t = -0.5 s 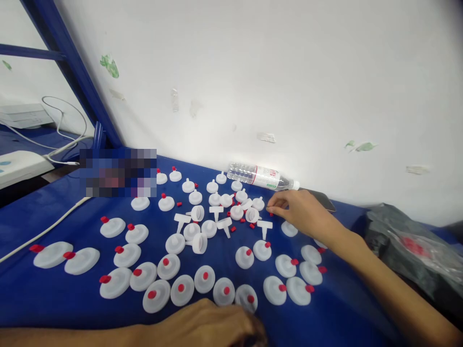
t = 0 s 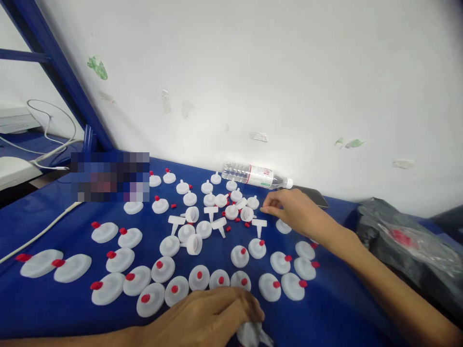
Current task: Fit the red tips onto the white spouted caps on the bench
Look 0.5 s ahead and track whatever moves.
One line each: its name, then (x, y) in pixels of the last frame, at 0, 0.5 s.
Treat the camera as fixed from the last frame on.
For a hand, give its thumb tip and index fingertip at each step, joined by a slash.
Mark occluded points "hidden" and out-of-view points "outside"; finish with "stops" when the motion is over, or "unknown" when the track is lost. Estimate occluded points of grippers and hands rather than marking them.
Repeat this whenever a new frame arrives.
small red tip: (264, 219) (259, 236)
right hand: (263, 208)/(265, 213) (253, 249)/(247, 246)

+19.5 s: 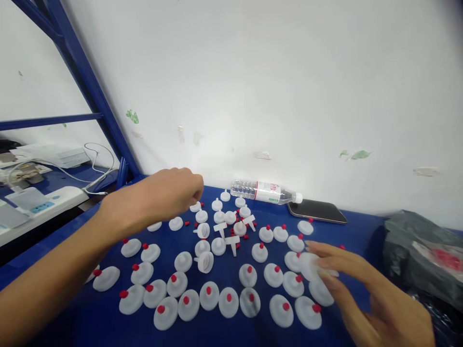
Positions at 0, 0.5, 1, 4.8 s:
white spouted cap: (310, 266) (319, 274) (321, 281) hidden
right hand: (326, 274)/(318, 267) (321, 286)/(312, 275) (318, 285)/(311, 270) unknown

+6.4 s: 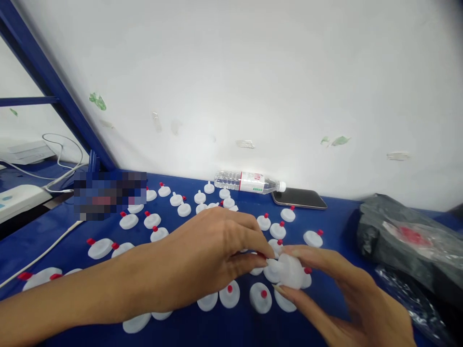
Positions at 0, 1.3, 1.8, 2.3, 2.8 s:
white spouted cap: (176, 200) hidden hidden (179, 201) (247, 219)
left hand: (267, 262)/(276, 265) (164, 209)/(163, 215) (168, 218)/(166, 212) (180, 200)/(182, 201) (234, 208)/(235, 214)
right hand: (289, 283)/(297, 255) (303, 280)/(293, 259) (298, 284)/(281, 264) (302, 286)/(282, 271) (287, 288)/(285, 252)

